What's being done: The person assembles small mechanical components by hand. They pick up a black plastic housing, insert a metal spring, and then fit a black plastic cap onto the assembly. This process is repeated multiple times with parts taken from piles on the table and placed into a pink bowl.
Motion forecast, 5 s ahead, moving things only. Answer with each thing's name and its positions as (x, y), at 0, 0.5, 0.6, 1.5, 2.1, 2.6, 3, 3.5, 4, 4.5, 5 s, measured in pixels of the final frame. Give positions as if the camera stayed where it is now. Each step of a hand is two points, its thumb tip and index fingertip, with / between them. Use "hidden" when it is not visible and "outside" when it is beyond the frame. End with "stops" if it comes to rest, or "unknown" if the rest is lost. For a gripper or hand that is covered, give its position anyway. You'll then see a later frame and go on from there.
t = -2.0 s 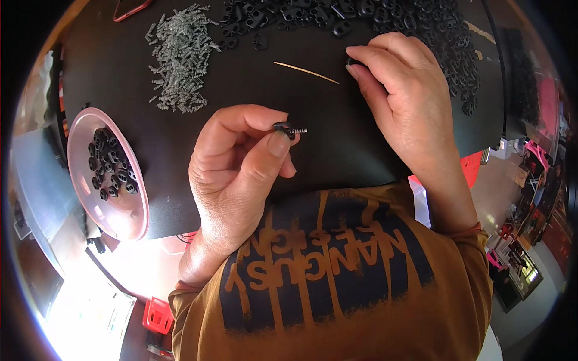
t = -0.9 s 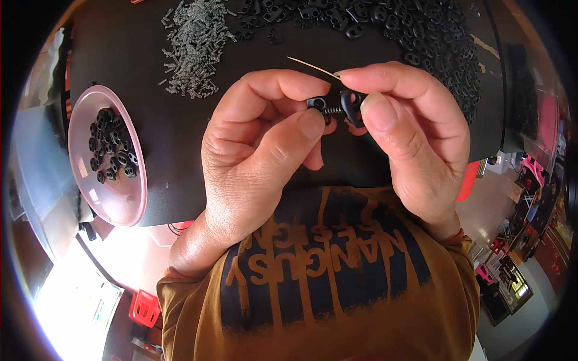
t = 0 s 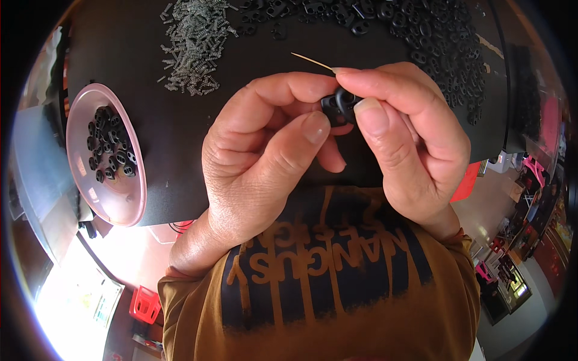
black plastic housing with spring: (331, 109) (338, 110) (339, 111) (340, 109) (347, 117) (351, 114) (105, 145) hidden hidden hidden hidden
black oval plastic cap: (348, 103) (349, 95) (348, 95) (348, 96) (350, 107) (354, 108) (104, 144) hidden hidden hidden hidden
black plastic housing: hidden hidden hidden hidden hidden hidden hidden hidden hidden (291, 41) (329, 128)
left hand: (319, 123)/(323, 79) (327, 143)/(327, 72) (329, 148)/(330, 74) (328, 126)/(326, 66) (338, 138)/(335, 75) (337, 138)/(342, 89) (93, 192)/(106, 122) (301, 168)/(309, 116) (274, 38)/(268, 30) (280, 42)/(280, 39) (315, 135)/(319, 130)
right hand: (374, 112)/(347, 78) (353, 136)/(340, 61) (350, 139)/(341, 61) (354, 125)/(341, 66) (365, 133)/(341, 80) (368, 129)/(352, 76) (347, 136)/(344, 90) (328, 166)/(320, 150) (320, 173)/(314, 158) (347, 145)/(343, 128) (345, 151)/(340, 120)

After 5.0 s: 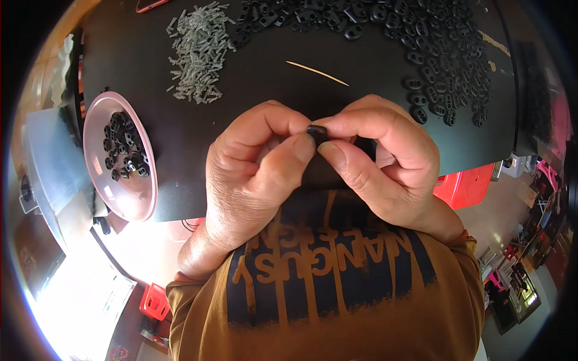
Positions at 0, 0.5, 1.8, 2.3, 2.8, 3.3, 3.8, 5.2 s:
black plastic housing: (317, 134) (274, 161) (241, 164) (242, 164) (239, 164) (230, 151) (270, 156) (308, 130)
small metal spring: hidden hidden (256, 85) (257, 76) (257, 65) (248, 90) (272, 150) (318, 129)
small metal spring: hidden hidden (258, 86) (252, 82) (245, 77) stops
left hand: (306, 140)/(310, 135) (257, 149)/(278, 149) (241, 174)/(231, 151) (242, 175)/(231, 153) (236, 171)/(228, 158) (232, 166)/(226, 140) (266, 165)/(261, 149) (298, 133)/(297, 110)
right hand: (334, 155)/(325, 126) (297, 150)/(276, 147) (276, 86)/(264, 75) (269, 77)/(253, 73) (275, 63)/(258, 60) (264, 82)/(240, 62) (286, 150)/(268, 127) (343, 133)/(329, 120)

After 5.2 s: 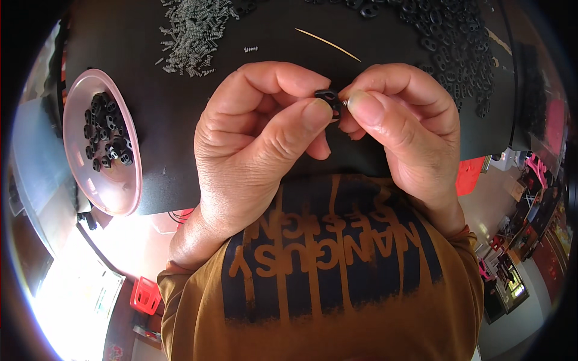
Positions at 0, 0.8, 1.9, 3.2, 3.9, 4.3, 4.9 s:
black plastic housing: (328, 104) (322, 105) (303, 90) (287, 101) (308, 101) stops
small metal spring: (344, 103) (332, 106) (318, 91) (302, 99) (323, 101) (319, 96) (318, 99)
black oval plastic cap: hidden hidden (364, 20) (303, 79) (346, 94) (349, 79) (331, 89)
left hand: (320, 106)/(313, 82) (315, 117)/(314, 89) (293, 89)/(298, 73) (270, 106)/(276, 87) (290, 105)/(294, 79) (287, 99)/(285, 79) (293, 105)/(292, 85)
right hand: (374, 108)/(356, 93) (344, 109)/(343, 107) (385, 29)/(385, 22) (339, 87)/(322, 61) (373, 102)/(336, 73) (376, 88)/(341, 71) (355, 102)/(333, 62)

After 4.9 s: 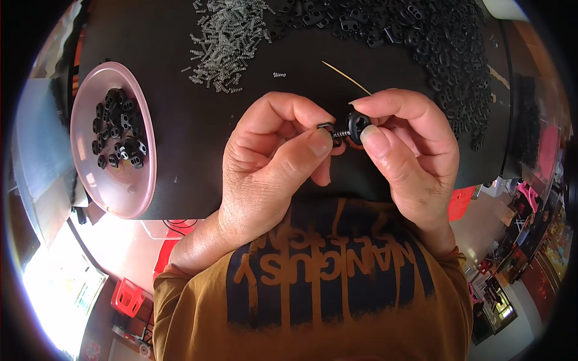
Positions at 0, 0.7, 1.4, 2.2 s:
black plastic housing: (329, 134) (333, 132) (348, 139) (350, 146)
left hand: (319, 136)/(320, 118) (322, 142)/(326, 114) (335, 165)/(333, 97) (339, 173)/(339, 115)
right hand: (375, 142)/(362, 106) (370, 133)/(353, 105) (357, 161)/(349, 93) (366, 163)/(346, 107)

